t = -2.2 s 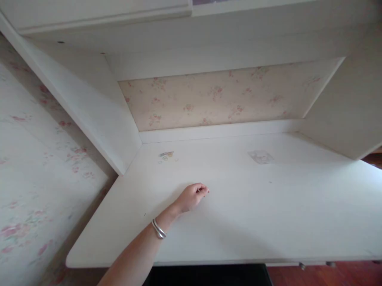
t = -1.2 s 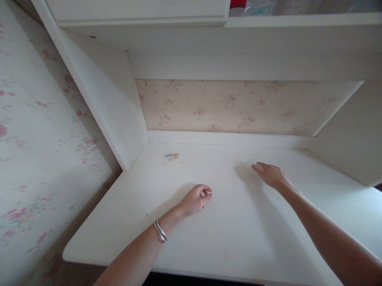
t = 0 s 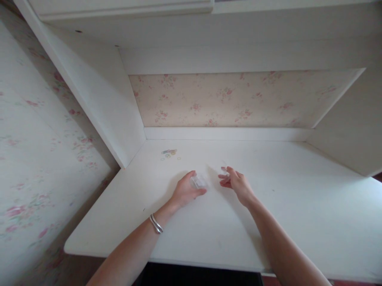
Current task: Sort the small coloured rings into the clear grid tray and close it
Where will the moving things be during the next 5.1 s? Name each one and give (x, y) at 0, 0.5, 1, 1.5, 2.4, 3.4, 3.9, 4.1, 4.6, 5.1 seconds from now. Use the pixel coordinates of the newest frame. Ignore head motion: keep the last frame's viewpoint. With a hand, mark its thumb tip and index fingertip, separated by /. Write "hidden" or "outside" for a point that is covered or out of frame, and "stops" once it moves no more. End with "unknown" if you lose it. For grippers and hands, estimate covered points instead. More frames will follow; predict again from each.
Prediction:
clear grid tray: (198, 182) (202, 183) (210, 179) (247, 169) (251, 168) stops
clear plastic lid: (224, 174) (216, 177) (247, 169) (279, 171) (272, 168) stops
bunch of small coloured rings: (170, 153) (170, 153) (170, 153) (170, 153) (173, 153) (203, 167) stops
left hand: (206, 191)/(197, 172) (208, 194)/(199, 174) (219, 188)/(210, 168) (253, 176)/(241, 162) (172, 152)/(168, 148) (200, 154)/(201, 151) (201, 172)/(204, 167) (203, 169)/(206, 165) (199, 170)/(202, 168) (193, 174)/(196, 176)
right hand: (226, 169)/(220, 171) (224, 171)/(221, 176) (254, 168)/(252, 165) (286, 172)/(286, 169) (284, 171)/(281, 169) (229, 173)/(224, 173) (207, 170)/(204, 164) (206, 169)/(204, 163) (213, 170)/(209, 166) (221, 178)/(217, 179)

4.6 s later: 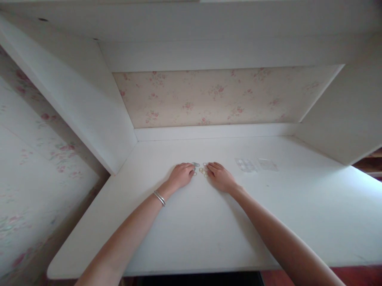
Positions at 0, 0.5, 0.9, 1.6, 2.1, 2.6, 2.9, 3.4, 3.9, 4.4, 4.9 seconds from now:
small yellow ring: hidden (206, 176) (206, 176) (207, 176) (208, 180) (194, 190) stops
small yellow ring: hidden hidden hidden hidden hidden (194, 174) (194, 174) (196, 173) (193, 184) (195, 193) hidden
left hand: (196, 171)/(198, 169) (190, 177)/(192, 178) (189, 187)/(192, 189) (191, 188)/(193, 189) (191, 188)/(192, 188) (184, 182)/(187, 184) (185, 184)/(188, 185) (196, 178)/(197, 175) (192, 185)/(193, 187) (195, 192)/(195, 193) (193, 194)/(195, 195)
right hand: (209, 171)/(205, 166) (218, 178)/(214, 179) (217, 181)/(213, 182) (213, 182)/(207, 177) (209, 181)/(208, 183) (197, 192)/(195, 193) (201, 189)/(197, 191) (210, 181)/(205, 179) (209, 182)/(206, 180) (208, 181)/(205, 176) (209, 180)/(208, 183)

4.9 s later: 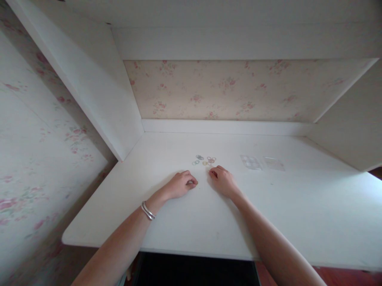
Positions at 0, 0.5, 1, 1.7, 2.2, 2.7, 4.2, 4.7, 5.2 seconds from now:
small yellow ring: (210, 172) (210, 172) (194, 183) (194, 183) hidden hidden hidden hidden hidden
small yellow ring: hidden hidden hidden (205, 163) (205, 163) (205, 162) (197, 183) hidden hidden
left hand: (195, 184)/(197, 185) (195, 184)/(196, 186) (189, 179)/(192, 178) (190, 177)/(193, 176) (201, 167)/(203, 167) (207, 164)/(206, 166) (195, 184)/(197, 184) stops
right hand: (212, 172)/(210, 175) (211, 173)/(210, 175) (198, 182)/(196, 185) (217, 168)/(215, 170) (223, 168)/(219, 169) (222, 168)/(219, 170) (215, 171)/(212, 168) (209, 170)/(207, 170) (210, 172)/(208, 174)

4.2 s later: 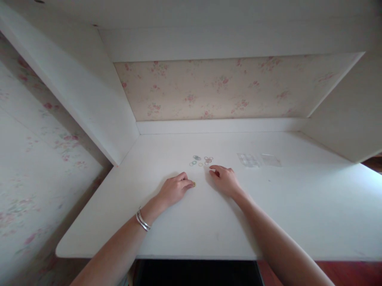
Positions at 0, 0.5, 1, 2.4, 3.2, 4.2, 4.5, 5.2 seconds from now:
small yellow ring: (206, 165) (204, 167) (205, 171) (192, 184) hidden hidden hidden hidden
small pink ring: hidden hidden hidden hidden (210, 171) (205, 175) (199, 183) (199, 183)
left hand: (192, 185)/(194, 186) (193, 187)/(195, 187) (193, 187)/(194, 187) (185, 179)/(188, 181) (186, 180)/(188, 181) (186, 180)/(188, 182) (189, 176)/(191, 177) (211, 162)/(210, 163)
right hand: (212, 171)/(209, 168) (206, 170)/(204, 170) (207, 173)/(206, 175) (211, 172)/(208, 171) (211, 172)/(210, 175) (207, 175)/(205, 177) (217, 170)/(214, 171) (216, 169)/(215, 171)

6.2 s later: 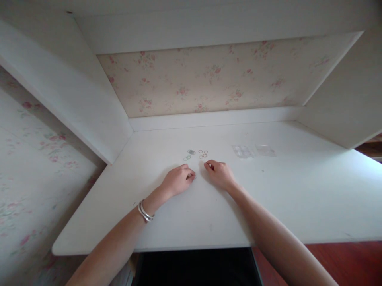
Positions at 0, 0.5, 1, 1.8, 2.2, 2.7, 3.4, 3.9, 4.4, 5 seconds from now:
small pink ring: (201, 156) (201, 156) (201, 158) (192, 176) (191, 178) (191, 177) hidden hidden hidden hidden
small pink ring: hidden hidden hidden (202, 156) (202, 156) (202, 156) (205, 156) (196, 160) (193, 176) (193, 176)
left hand: (194, 176)/(195, 177) (194, 177)/(194, 179) (193, 178)/(195, 181) (173, 162)/(175, 168) (173, 162)/(174, 168) (180, 164)/(183, 164) (205, 156)/(206, 158) (197, 161)/(198, 161) (192, 176)/(194, 177) (183, 170)/(185, 170)
right hand: (207, 164)/(206, 168) (206, 165)/(206, 167) (204, 160)/(201, 158) (196, 175)/(193, 177) (194, 179)/(193, 182) (200, 169)/(197, 170) (221, 155)/(218, 156) (217, 157)/(214, 158) (214, 160)/(211, 161) (209, 161)/(206, 157)

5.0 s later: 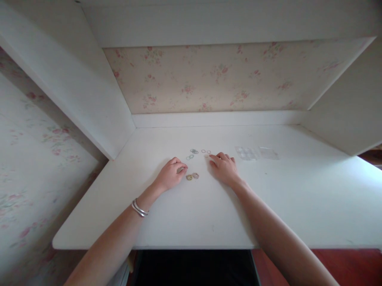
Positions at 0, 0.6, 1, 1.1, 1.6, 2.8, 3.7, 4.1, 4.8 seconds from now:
small yellow ring: (209, 156) (208, 164) (194, 174) (192, 175) (190, 178) (188, 176) (188, 176) hidden hidden
small pink ring: (209, 152) (209, 152) (209, 152) (209, 152) (209, 152) (208, 152) (200, 171) (194, 177) (194, 177)
left hand: (186, 168)/(188, 169) (185, 170)/(187, 172) (184, 169)/(187, 171) (184, 169)/(187, 170) (190, 179)/(190, 176) (188, 174)/(189, 172) (183, 168)/(185, 167) stops
right hand: (212, 161)/(209, 157) (210, 165)/(208, 167) (197, 173)/(196, 175) (196, 174)/(195, 176) (197, 179)/(196, 180) (211, 160)/(209, 155) (203, 172)/(200, 173) (197, 177)/(194, 179) (202, 157)/(200, 158)

